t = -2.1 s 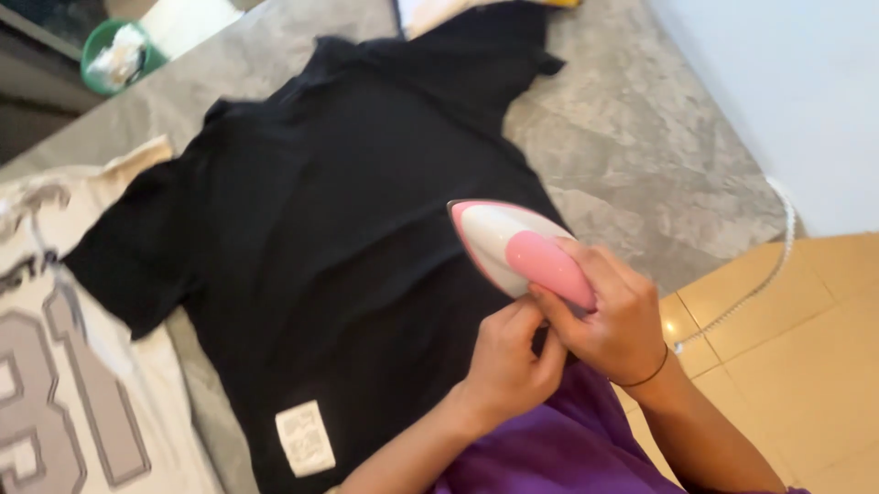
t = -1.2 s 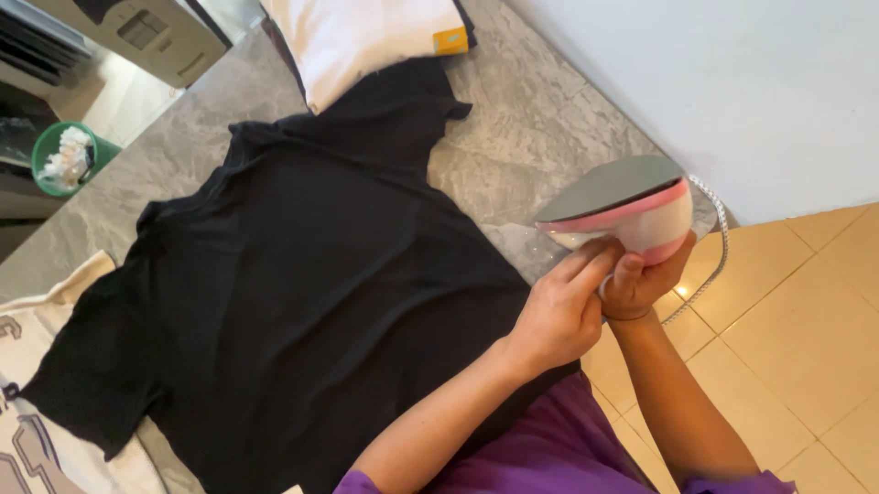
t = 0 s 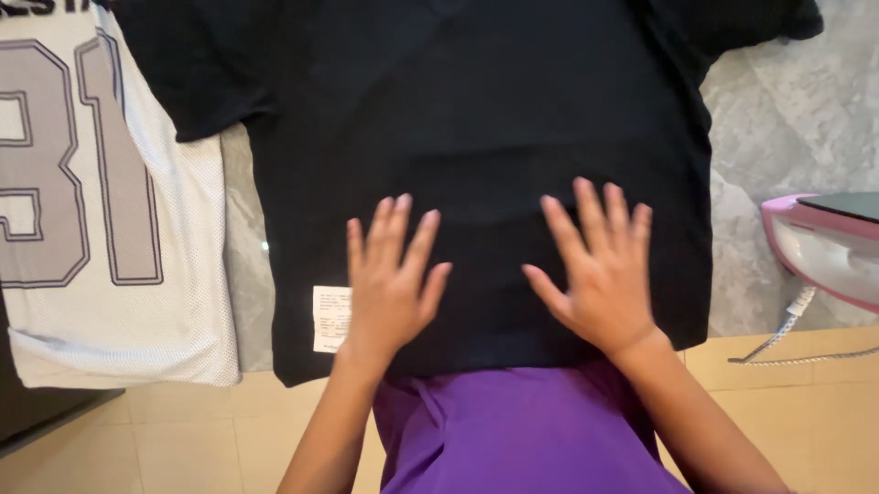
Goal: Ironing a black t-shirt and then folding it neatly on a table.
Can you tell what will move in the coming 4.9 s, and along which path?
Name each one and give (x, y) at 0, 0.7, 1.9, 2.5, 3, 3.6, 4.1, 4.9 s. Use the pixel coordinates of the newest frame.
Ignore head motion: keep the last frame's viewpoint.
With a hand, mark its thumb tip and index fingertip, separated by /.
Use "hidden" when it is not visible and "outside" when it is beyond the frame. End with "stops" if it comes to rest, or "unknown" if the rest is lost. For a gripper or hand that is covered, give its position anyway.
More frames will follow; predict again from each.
black t-shirt: (481, 137) (481, 137) (481, 137) (481, 137) (481, 137) (476, 137) (469, 111) (524, 123)
left hand: (446, 264)/(435, 213) (455, 242)/(442, 185) outside outside (386, 36)/outside (177, 60)/(126, 62) outside outside
right hand: (527, 269)/(547, 200) (539, 219)/(546, 156) outside (475, 20)/outside (452, 44)/outside (319, 40)/outside outside outside

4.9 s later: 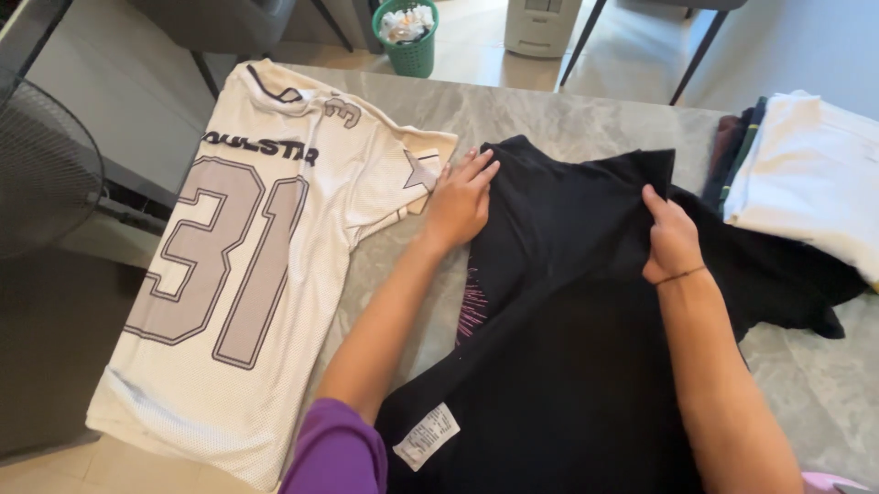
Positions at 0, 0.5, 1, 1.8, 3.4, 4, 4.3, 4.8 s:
black t-shirt: (584, 329) (582, 331) (585, 332) (584, 339) (584, 339) (584, 339) (588, 342) (582, 349)
left hand: (486, 188)/(501, 163) (503, 194)/(519, 167) (500, 194)/(521, 165) (514, 209)/(515, 167) (527, 249)/(518, 176) (531, 241)/(515, 176) (440, 363)/(422, 349) outside
right hand: (646, 187)/(634, 192) (659, 206)/(650, 215) (644, 248)/(676, 203) (508, 216)/(506, 178) (592, 230)/(616, 191) (598, 268)/(616, 227) (600, 263)/(624, 234) unknown

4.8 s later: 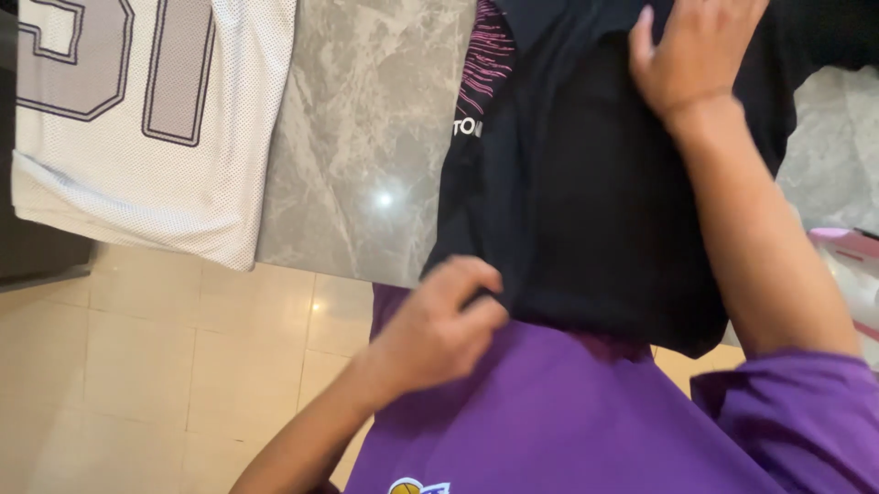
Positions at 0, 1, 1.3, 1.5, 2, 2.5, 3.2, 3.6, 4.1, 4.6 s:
black t-shirt: (591, 123) (617, 124) (612, 114) (612, 114) (598, 134) stops
left hand: (479, 312)/(491, 310) (457, 313)/(451, 307) (464, 300)/(467, 270) (447, 297)/(442, 288) (511, 229)/(484, 146) (508, 149)/(492, 89) (496, 100)/(468, 31) (509, 74)/(489, 0) outside outside

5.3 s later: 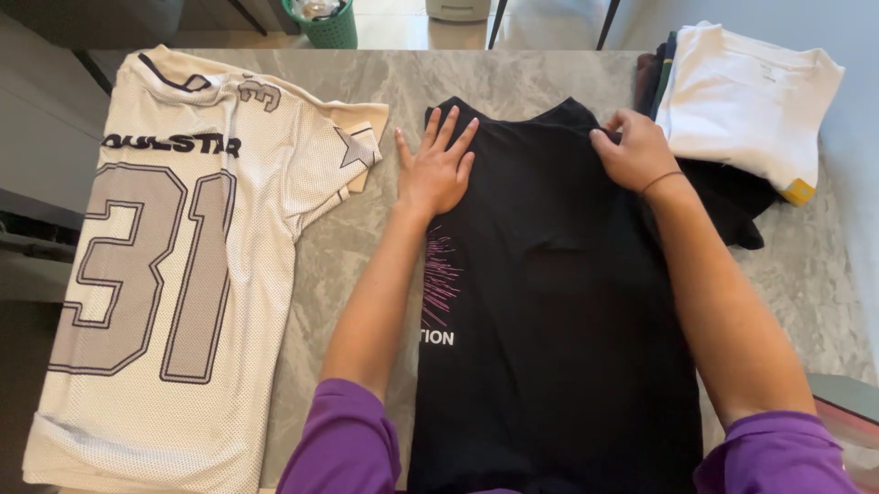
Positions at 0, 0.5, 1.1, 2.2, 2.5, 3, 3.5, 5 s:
black t-shirt: (552, 295) (549, 293) (552, 296) (559, 308) (589, 300) (549, 303) (524, 297) (509, 292)
left hand: (471, 154)/(477, 121) (439, 139)/(451, 120) (461, 149)/(465, 126) (641, 212)/(659, 183) (654, 213)/(676, 168) (532, 90)/(549, 79) (450, 124)/(483, 111) (439, 161)/(426, 150)
right hand: (589, 134)/(604, 134) (479, 98)/(492, 101) (468, 216)/(474, 167) (713, 199)/(720, 215) (724, 164)/(727, 155) (635, 131)/(623, 136) (584, 138)/(580, 121) (576, 97)/(577, 106)

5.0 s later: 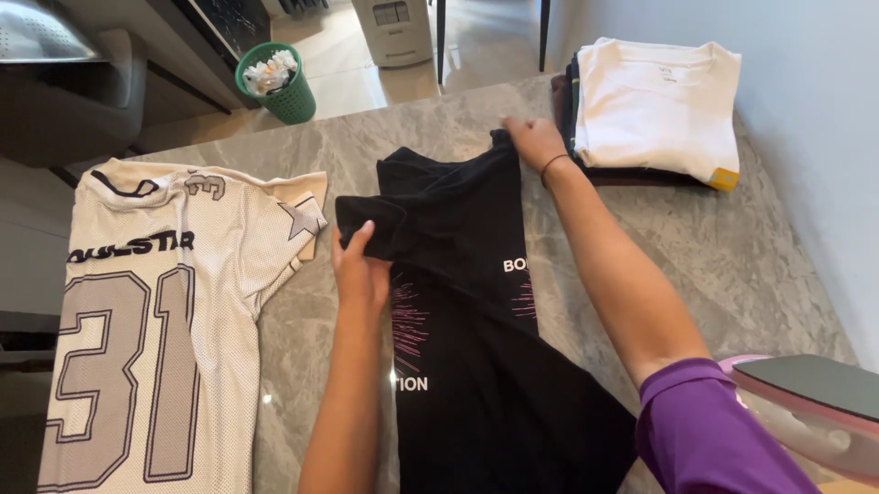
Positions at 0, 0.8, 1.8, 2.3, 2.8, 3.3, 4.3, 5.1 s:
black t-shirt: (470, 329) (470, 331) (503, 387) (481, 399) (476, 393) (483, 395) (481, 325) (478, 322)
left hand: (373, 219)/(360, 210) (338, 203)/(340, 202) (471, 325)/(462, 323) (483, 458)/(477, 416) (459, 483)/(433, 422) outside/(470, 462) (507, 347)/(509, 297) (406, 242)/(386, 245)
right hand: (504, 126)/(509, 132) (514, 119)/(522, 131) (616, 443)/(647, 437) outside outside outside/(557, 471) unknown

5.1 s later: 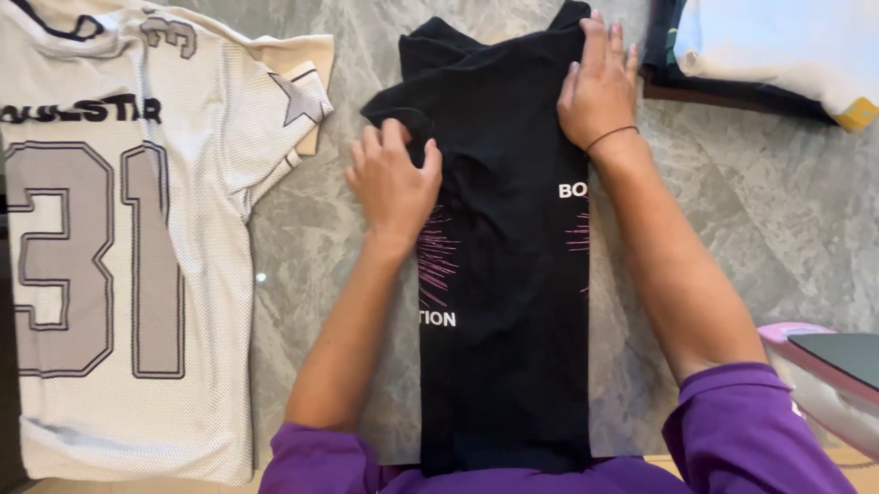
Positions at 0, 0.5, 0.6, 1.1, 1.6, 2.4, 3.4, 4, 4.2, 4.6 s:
left hand: (428, 141)/(403, 141) (419, 87)/(412, 71) (455, 99)/(421, 43) (478, 147)/(484, 142) (537, 177)/(567, 147) (518, 236)/(520, 181) (489, 128)/(480, 71) (475, 127)/(466, 76) (455, 131)/(440, 84) (458, 359)/(474, 320)
right hand: (575, 68)/(581, 21) (484, 62)/(498, 77) (461, 65)/(479, 76) (524, 49)/(527, 59) (573, 45)/(574, 46) (499, 120)/(507, 63) (503, 117)/(507, 57) (509, 125)/(507, 70) (529, 158)/(543, 95) (540, 414)/(521, 369)

